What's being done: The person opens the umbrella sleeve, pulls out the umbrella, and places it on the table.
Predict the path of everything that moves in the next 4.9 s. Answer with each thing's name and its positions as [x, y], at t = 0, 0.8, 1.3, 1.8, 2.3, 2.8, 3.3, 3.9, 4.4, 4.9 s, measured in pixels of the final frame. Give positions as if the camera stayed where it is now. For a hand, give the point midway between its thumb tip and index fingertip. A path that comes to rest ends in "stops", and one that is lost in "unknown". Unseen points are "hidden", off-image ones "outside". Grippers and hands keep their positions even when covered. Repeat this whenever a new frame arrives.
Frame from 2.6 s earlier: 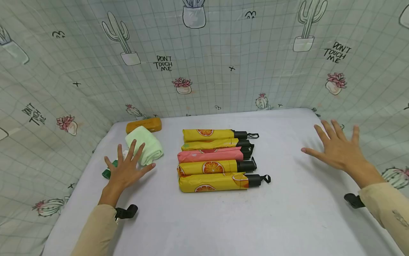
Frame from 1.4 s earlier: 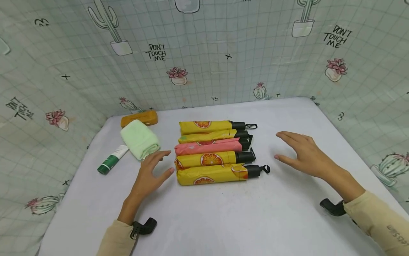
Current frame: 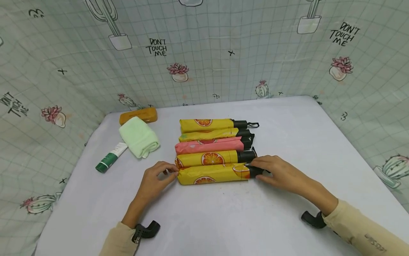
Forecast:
black and yellow folding umbrella: [254, 171] [255, 172] [256, 172] [257, 171] [258, 170] [260, 170] [262, 170] [263, 170] stops
right hand: [253, 170] [255, 170] [259, 170] [262, 169] [265, 169] [266, 168] [270, 168] [275, 168] [277, 168] [278, 168]

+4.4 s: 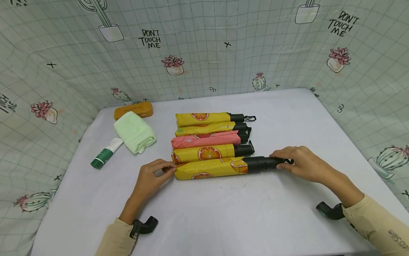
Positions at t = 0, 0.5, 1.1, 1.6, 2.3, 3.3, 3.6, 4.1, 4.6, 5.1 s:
black and yellow folding umbrella: [262, 164] [263, 164] [266, 164] [268, 163] [271, 162] [276, 161] [278, 161] [280, 162] stops
right hand: [274, 162] [275, 162] [280, 161] [285, 160] [291, 160] [301, 159] [305, 159] [308, 160] stops

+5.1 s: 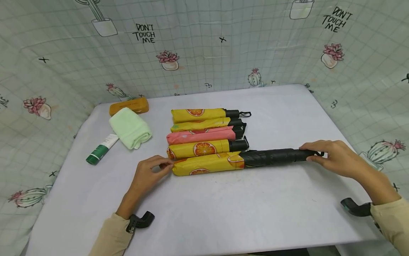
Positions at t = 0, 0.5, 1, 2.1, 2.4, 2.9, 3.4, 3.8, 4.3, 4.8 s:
black and yellow folding umbrella: [275, 157] [275, 156] [279, 156] [287, 155] [290, 155] [287, 154] [274, 148] stops
left hand: [175, 165] [174, 165] [174, 165] [173, 164] [172, 161] [172, 150] stops
right hand: [304, 154] [304, 154] [310, 153] [325, 151] [326, 153] [310, 146] [267, 138] [251, 140] [243, 143] [239, 146]

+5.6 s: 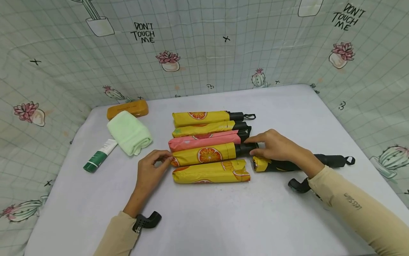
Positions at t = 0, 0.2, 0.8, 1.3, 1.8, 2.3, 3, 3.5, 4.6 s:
black and yellow folding umbrella: [245, 150] [247, 149] [250, 148] [252, 147] [255, 145] [259, 145] [264, 144] [270, 145] [278, 144]
right hand: [248, 149] [251, 148] [259, 146] [261, 146] [267, 144] [275, 143] [286, 141] [295, 141] [311, 140]

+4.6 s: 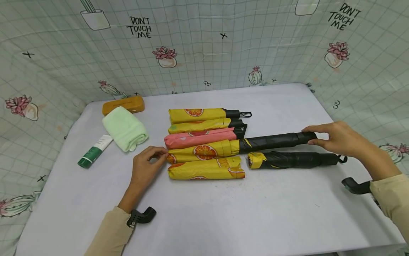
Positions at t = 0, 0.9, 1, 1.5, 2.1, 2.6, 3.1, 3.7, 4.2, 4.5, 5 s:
black and yellow folding umbrella: [273, 142] [281, 143] [281, 143] [286, 143] [289, 143] [291, 144] [290, 145] [286, 143] stops
left hand: [170, 153] [169, 153] [169, 153] [170, 153] [170, 153] [170, 153] [169, 151] [167, 140] [169, 141] stops
right hand: [306, 138] [315, 139] [315, 139] [320, 140] [323, 141] [323, 142] [321, 144] [298, 131] [260, 131] [249, 132] [239, 135]

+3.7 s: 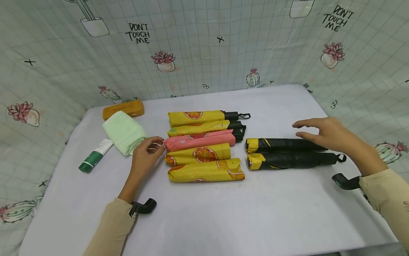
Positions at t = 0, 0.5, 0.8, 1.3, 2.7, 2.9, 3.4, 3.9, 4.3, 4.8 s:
black folding umbrella: [238, 136] [238, 136] [238, 136] [239, 136] [242, 135] [243, 134] [249, 133] [251, 131] [255, 131] [258, 129]
right hand: [296, 131] [258, 131] [248, 133] [238, 137] [244, 133] [247, 132] [255, 132] [257, 129] [265, 128] [272, 126]

